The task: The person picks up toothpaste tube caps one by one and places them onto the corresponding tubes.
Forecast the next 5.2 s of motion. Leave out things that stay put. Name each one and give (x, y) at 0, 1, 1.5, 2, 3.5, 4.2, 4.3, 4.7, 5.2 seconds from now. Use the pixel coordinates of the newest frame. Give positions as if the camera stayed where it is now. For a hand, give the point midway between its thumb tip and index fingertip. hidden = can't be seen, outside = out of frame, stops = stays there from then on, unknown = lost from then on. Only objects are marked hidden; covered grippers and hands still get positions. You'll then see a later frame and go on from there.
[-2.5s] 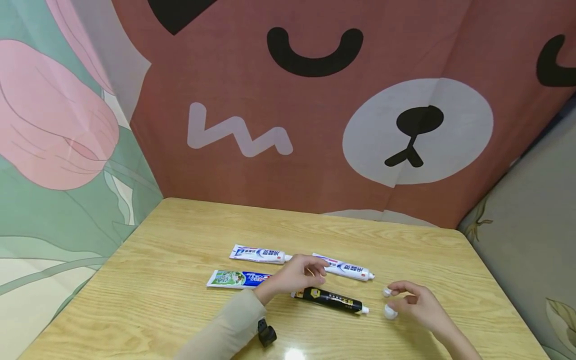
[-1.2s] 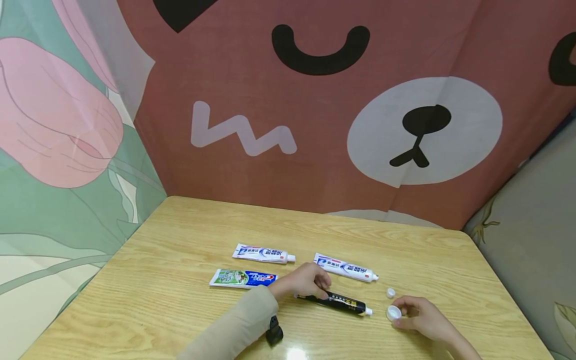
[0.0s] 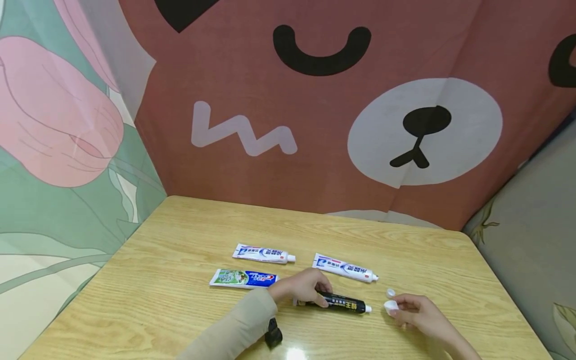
black toothpaste tube: (334, 301) (337, 295) (337, 294) (336, 293) (337, 288) stops
large white cap: (391, 307) (379, 298) (378, 298) (375, 299) (376, 289) stops
left hand: (333, 303) (337, 296) (337, 294) (336, 291) (336, 288) stops
right hand: (392, 309) (380, 302) (377, 300) (376, 299) (377, 292) (377, 293) (378, 293) (379, 292) (379, 297)

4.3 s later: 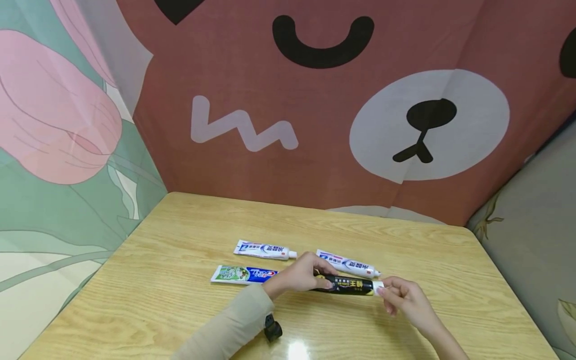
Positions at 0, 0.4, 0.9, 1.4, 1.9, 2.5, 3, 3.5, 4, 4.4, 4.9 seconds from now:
black toothpaste tube: (339, 285) (340, 284) (340, 285) (339, 292) (340, 302) (338, 292) stops
large white cap: (378, 288) (379, 287) (379, 289) (376, 298) (378, 309) (375, 295) stops
left hand: (338, 283) (339, 283) (341, 284) (340, 291) (340, 291) (340, 285) (339, 267) (341, 261) (340, 259) (340, 260) (340, 266)
right hand: (380, 290) (381, 289) (381, 294) (377, 303) (388, 295) (392, 292) (402, 287) (394, 286) (391, 291) (391, 289) (386, 286)

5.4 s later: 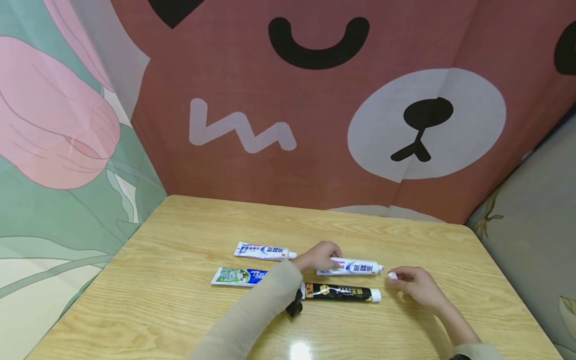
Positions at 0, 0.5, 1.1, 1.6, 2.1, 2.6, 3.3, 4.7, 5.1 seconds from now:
small white cap: (392, 276) (396, 269) (392, 266) (390, 268) (391, 267) (389, 264) (386, 261) (389, 267) (389, 268)
left hand: (343, 265) (343, 256) (348, 260) (352, 261) (353, 259) (351, 258) (349, 255) (352, 259) (351, 259)
right hand: (391, 278) (396, 271) (393, 267) (391, 270) (394, 268) (391, 266) (389, 264) (390, 264) (389, 271)

